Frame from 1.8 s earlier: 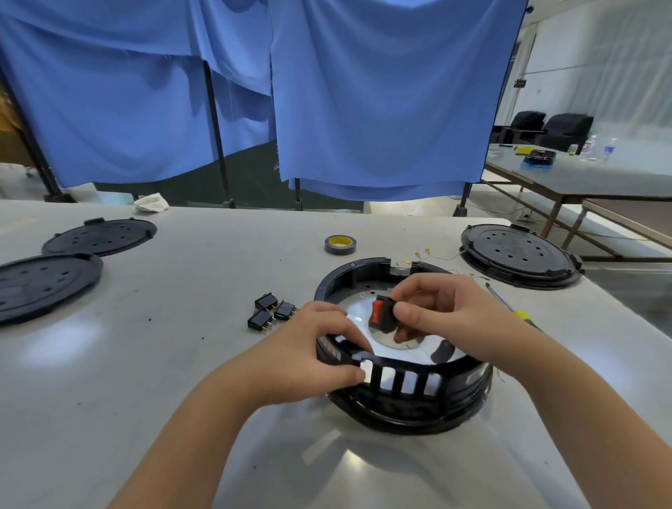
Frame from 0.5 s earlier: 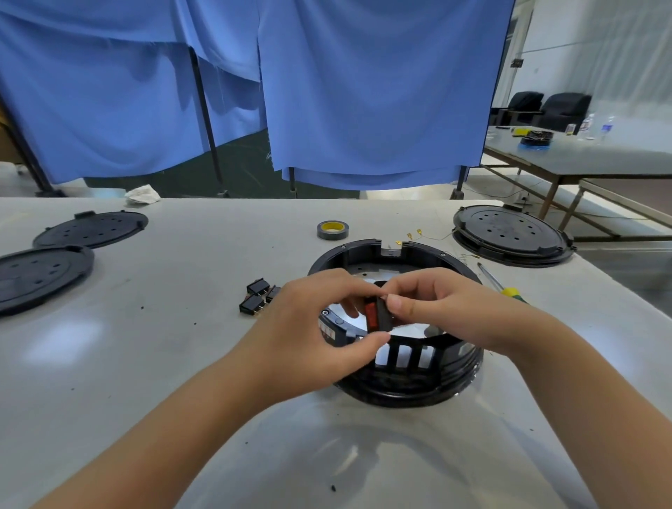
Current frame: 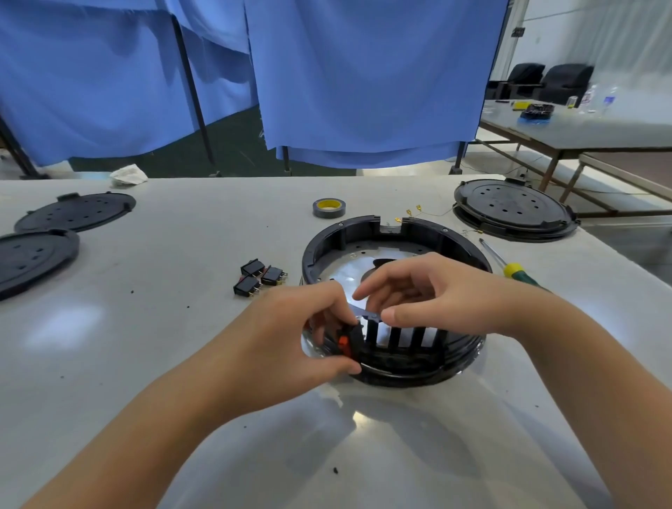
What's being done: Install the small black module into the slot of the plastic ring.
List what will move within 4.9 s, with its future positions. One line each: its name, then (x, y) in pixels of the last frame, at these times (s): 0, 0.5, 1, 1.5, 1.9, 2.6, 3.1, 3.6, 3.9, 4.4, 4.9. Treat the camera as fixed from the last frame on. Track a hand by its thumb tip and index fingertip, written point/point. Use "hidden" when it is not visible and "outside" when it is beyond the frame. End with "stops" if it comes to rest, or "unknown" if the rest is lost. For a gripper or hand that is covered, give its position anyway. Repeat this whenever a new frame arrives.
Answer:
small black module with red switch: (350, 340) (361, 342) (363, 341) (362, 334) (361, 332) (359, 329) stops
left hand: (361, 365)/(355, 326) (365, 363)/(364, 331) (371, 362)/(365, 336) (370, 353)/(362, 320) (373, 359)/(359, 302) (352, 338)/(361, 301) (351, 337)/(357, 325) (351, 336)/(357, 326) (349, 333)/(358, 326) (345, 320)/(352, 291) (351, 318)/(355, 299)
right hand: (380, 317)/(357, 301) (379, 319)/(357, 307) (379, 318)/(359, 308) (378, 318)/(355, 308) (353, 336)/(357, 312) (352, 332)/(360, 306) (354, 338)/(359, 305) (351, 339)/(360, 309) (350, 340)/(361, 307) (350, 343)/(358, 312) (360, 330)/(373, 334)

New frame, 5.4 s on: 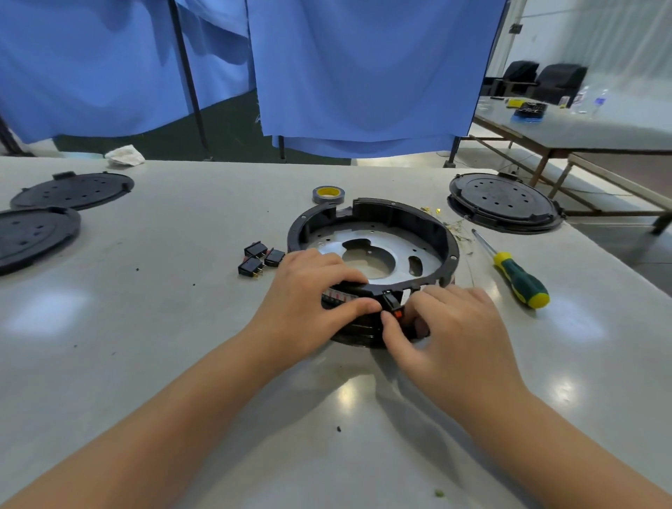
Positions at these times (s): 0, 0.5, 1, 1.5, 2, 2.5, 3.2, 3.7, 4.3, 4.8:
left hand: (380, 300)/(368, 284) (391, 300)/(377, 289) (385, 298)/(382, 285) (386, 298)/(384, 285) (384, 298)/(381, 286) (383, 296)/(381, 285) (394, 309)/(376, 292) (392, 299)/(375, 297) (389, 311)/(367, 298) (391, 296)/(373, 295)
right hand: (387, 315)/(415, 333) (394, 316)/(429, 335) (395, 317)/(421, 330) (387, 302)/(406, 317) (389, 294)/(407, 315) (380, 294)/(410, 310) (399, 293)/(393, 283) (394, 291)/(398, 289) (395, 316)/(392, 286) (395, 294)/(393, 290)

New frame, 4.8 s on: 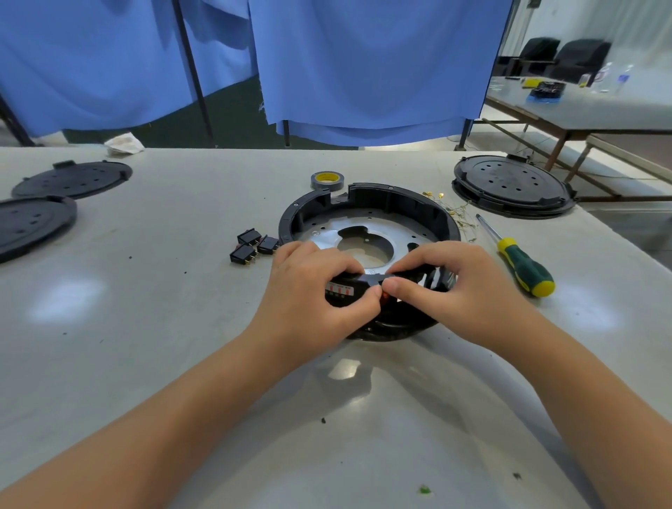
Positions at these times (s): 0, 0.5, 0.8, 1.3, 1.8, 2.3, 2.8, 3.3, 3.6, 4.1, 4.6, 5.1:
small black module with red switch: (385, 292) (378, 293) (370, 292) stops
small black module with red switch: (243, 254) (243, 254) (243, 254) (285, 224) (369, 276) (408, 258) (404, 282) (401, 301) (394, 296) (391, 291) (395, 291) (390, 288)
left hand: (379, 283)/(362, 283) (285, 217)/(287, 211) (256, 252)/(227, 239) (300, 234)/(279, 206) (370, 281)/(371, 257) (391, 300)/(371, 240) (375, 296)/(377, 272) (375, 296)/(381, 273) (375, 295)/(381, 273) (377, 294)/(382, 274) (390, 299)/(379, 279) (384, 300)/(379, 282)
right hand: (385, 282)/(383, 277) (381, 281)/(380, 275) (373, 281)/(371, 276) (377, 282)/(373, 270) (362, 287)/(358, 271) (404, 275)/(403, 246) (397, 298)/(409, 278) (394, 311)/(410, 300) (389, 309)/(401, 295) (386, 299)/(395, 290) (398, 291)/(397, 265) (391, 280)/(398, 270)

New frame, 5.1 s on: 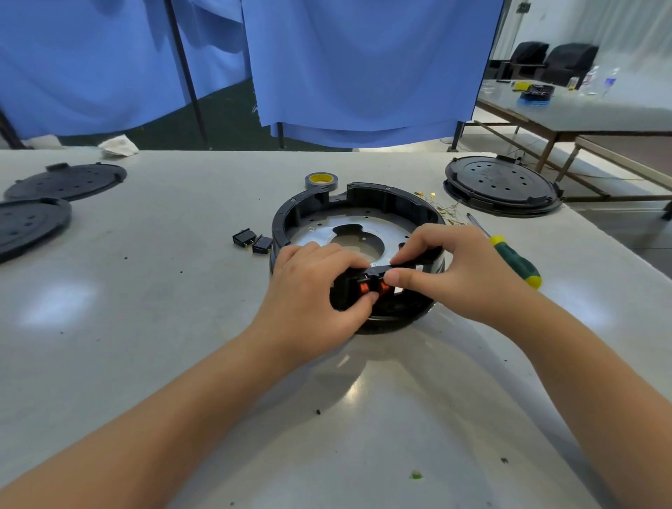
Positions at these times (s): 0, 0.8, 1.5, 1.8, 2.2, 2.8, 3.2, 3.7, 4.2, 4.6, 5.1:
small black module with red switch: (262, 245) (262, 245) (262, 245) (261, 236) (259, 223) (255, 201) (388, 266) (421, 265) (408, 290) (404, 283) (406, 277)
left hand: (376, 295)/(371, 277) (379, 269)/(381, 271) (369, 268)/(375, 269) (291, 221)/(301, 210) (265, 248)/(272, 234) (263, 213)/(263, 178) (388, 282)/(412, 233) (402, 294)/(404, 242) (392, 296)/(392, 270) (395, 292)/(394, 269) (396, 283)/(399, 269)
right hand: (384, 275)/(390, 265) (383, 271)/(392, 268) (378, 270)/(390, 265) (379, 273)/(381, 274) (380, 272)/(383, 276) (384, 271)/(379, 270) (380, 277)/(400, 258) (421, 265)/(429, 254) (406, 294)/(423, 287) (397, 294)/(412, 283) (399, 289)/(408, 264)

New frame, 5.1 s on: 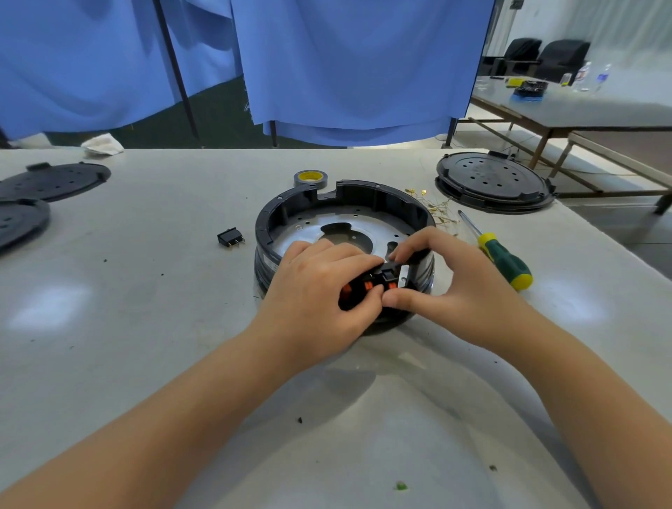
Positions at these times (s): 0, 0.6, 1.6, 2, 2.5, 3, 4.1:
small black module with red switch: (230, 237) (230, 237) (230, 237) (230, 237) (230, 237) hidden (395, 246)
left hand: (380, 284)/(385, 269) (380, 273)/(389, 265) (383, 297)/(382, 265) (377, 292)/(381, 263) (384, 272)/(387, 264) (233, 210)/(236, 191) (402, 255)/(418, 231)
right hand: (383, 291)/(393, 264) (384, 270)/(387, 265) (398, 295)/(380, 259) (399, 294)/(380, 259) (390, 270)/(377, 258) (387, 269)/(379, 262) (405, 246)/(392, 249)

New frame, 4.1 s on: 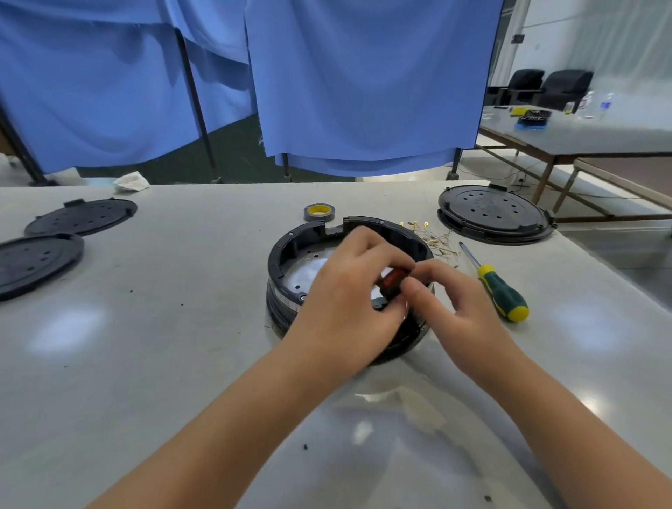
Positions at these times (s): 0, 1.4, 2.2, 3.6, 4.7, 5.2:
small black module with red switch: (392, 283) (390, 320) (387, 313) stops
left hand: (399, 290)/(412, 269) (378, 316)/(376, 297) (386, 316)/(380, 300) (383, 296)/(387, 294) (380, 315)/(372, 297) (385, 298)/(376, 299)
right hand: (401, 283)/(390, 285) (385, 337)/(401, 314) (386, 332)/(398, 312) (391, 297)/(384, 285) (396, 317)/(387, 289) (390, 300)/(385, 290)

